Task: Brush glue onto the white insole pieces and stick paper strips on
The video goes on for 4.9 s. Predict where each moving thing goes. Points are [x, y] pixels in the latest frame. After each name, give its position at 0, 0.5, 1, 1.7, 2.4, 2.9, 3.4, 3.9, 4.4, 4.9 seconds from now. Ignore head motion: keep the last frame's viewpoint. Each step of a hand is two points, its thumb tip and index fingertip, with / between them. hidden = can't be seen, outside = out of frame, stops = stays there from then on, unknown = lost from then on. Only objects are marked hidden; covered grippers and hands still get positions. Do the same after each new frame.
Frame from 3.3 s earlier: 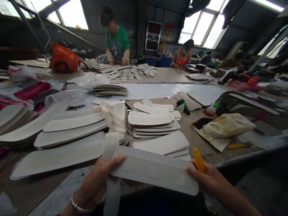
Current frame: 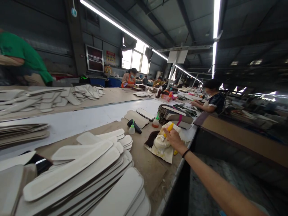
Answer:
yellow-handled glue brush: [168, 130] [164, 136] [150, 156] outside [119, 210] [144, 183] outside outside outside outside
right hand: [164, 128]/[165, 132] [161, 140]/[162, 140] unknown

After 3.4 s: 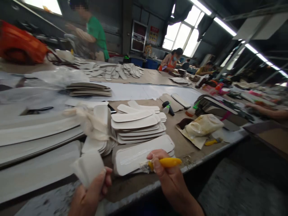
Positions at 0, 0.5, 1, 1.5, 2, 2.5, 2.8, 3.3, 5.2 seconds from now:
yellow-handled glue brush: [161, 164] [141, 177] [148, 175] [148, 174] [152, 171] [167, 167] [139, 154] [131, 151] [180, 145]
bundle of white paper strips: [91, 173] [110, 190] [107, 188] [105, 188] [106, 190] [89, 202] [88, 182] [98, 169] [106, 165]
white paper strip: hidden hidden [129, 187] [131, 185] [133, 189] [155, 154] [155, 166] [150, 165] [145, 158]
left hand: [109, 170]/[112, 174] [130, 191]/[132, 195] [129, 183]/[128, 176] [131, 181]/[131, 174] [125, 185]/[129, 180] [119, 200]/[114, 202] [111, 179]/[106, 189] [118, 162]/[114, 174] [124, 166]/[117, 170]
right hand: [155, 162]/[150, 165] [122, 180]/[130, 180] [133, 169]/[139, 173] [132, 171]/[138, 176] [136, 167]/[139, 171] [151, 154]/[156, 157] [134, 160]/[142, 162] [127, 158]/[132, 159] [175, 144]/[177, 147]

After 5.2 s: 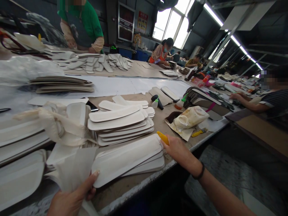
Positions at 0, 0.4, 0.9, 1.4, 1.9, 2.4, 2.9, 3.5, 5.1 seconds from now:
yellow-handled glue brush: [166, 140] [164, 141] [162, 153] [160, 134] [156, 140] [159, 116] [158, 107] [122, 162] [140, 173]
bundle of white paper strips: [76, 175] [63, 189] [49, 184] [20, 189] [12, 184] [39, 179] [58, 176] [68, 184] [69, 179]
white insole piece: [130, 158] [127, 161] [117, 156] [114, 150] [108, 146] [123, 123] [122, 112] stops
white paper strip: [130, 158] [128, 160] [117, 155] [115, 149] [109, 145] [123, 123] [122, 112] stops
left hand: [101, 172]/[92, 178] [89, 178]/[86, 180] [78, 177]/[74, 177] [60, 170]/[60, 187] [52, 170]/[53, 171] unknown
right hand: [161, 140]/[163, 143] [158, 141]/[159, 142] [153, 153]/[156, 157] [146, 130]/[152, 135] [142, 128]/[149, 131] [146, 113]/[151, 118] [147, 106]/[152, 111] [127, 148]/[123, 153] [137, 170]/[135, 171]

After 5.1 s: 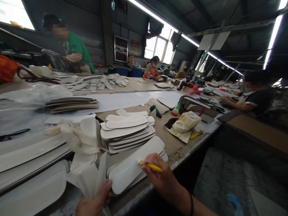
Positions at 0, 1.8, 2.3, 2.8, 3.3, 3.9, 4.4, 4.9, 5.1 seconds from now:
yellow-handled glue brush: [149, 166] [160, 146] [130, 158] [126, 161] [151, 156] [158, 145] [165, 139] [172, 147] [173, 151]
bundle of white paper strips: [91, 181] outside [91, 188] [92, 183] [95, 177] [95, 178] [98, 177] [92, 188] [87, 194]
white paper strip: hidden [149, 154] [140, 175] [138, 171] [139, 163] [138, 163] [139, 162] [141, 165] [138, 166]
left hand: [112, 181]/[109, 189] [107, 204]/[109, 209] [113, 181]/[110, 184] [113, 176]/[109, 183] [116, 175]/[110, 183] [115, 178]/[108, 185] [118, 178]/[111, 192] [114, 180]/[108, 193] [109, 184]/[103, 200]
right hand: [147, 164]/[145, 165] [145, 148]/[147, 150] [126, 166]/[130, 170] [124, 165]/[126, 167] [150, 161]/[152, 161] [158, 147]/[161, 147] [160, 139]/[163, 141] [160, 145]/[166, 150] [161, 148]/[165, 151]

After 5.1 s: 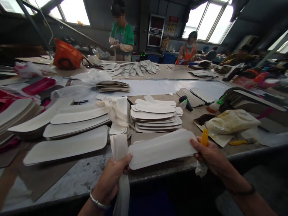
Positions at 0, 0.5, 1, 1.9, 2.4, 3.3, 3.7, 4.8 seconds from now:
yellow-handled glue brush: [203, 149] [193, 143] [193, 140] [206, 151] [188, 117] [161, 145] [174, 145] [190, 149]
bundle of white paper strips: [120, 152] [116, 140] [117, 138] [123, 156] [124, 152] [125, 148] [126, 146] [121, 145]
white insole piece: [162, 148] [156, 141] [156, 138] [159, 146] [155, 115] [152, 109] stops
stack of white insole pieces: [161, 158] [161, 158] [161, 158] [161, 158] [161, 158] [161, 158] [161, 158] [159, 143]
white paper strip: [162, 148] [156, 143] [157, 141] [159, 147] [154, 115] [152, 109] stops
left hand: [136, 153]/[129, 162] [130, 138]/[128, 145] [129, 134]/[128, 142] [135, 144]/[135, 144] unknown
right hand: [189, 140]/[193, 146] [181, 133]/[186, 139] [180, 132]/[185, 137] [190, 137]/[193, 147] [179, 106]/[182, 113] [166, 136]/[161, 141] [173, 140]/[170, 143] [170, 138]/[169, 140]

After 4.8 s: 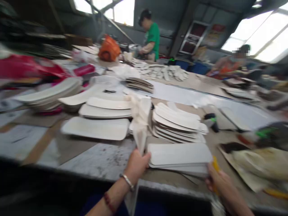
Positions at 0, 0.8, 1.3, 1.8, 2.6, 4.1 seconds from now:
yellow-handled glue brush: [216, 180] [213, 155] [194, 157] [187, 153] [214, 163] [174, 143]
bundle of white paper strips: [141, 143] [142, 141] [143, 140] [144, 139] [145, 137] [168, 187]
left hand: [152, 154]/[151, 158] [154, 151]/[149, 150] [156, 148]/[150, 149] [156, 148]/[151, 148] [156, 146]/[151, 144] [154, 170]/[157, 169]
right hand: [192, 156]/[190, 157] [204, 153]/[202, 151] [191, 154]/[187, 153] [189, 148]/[185, 152] [214, 158]/[209, 160] [169, 148]/[174, 152]

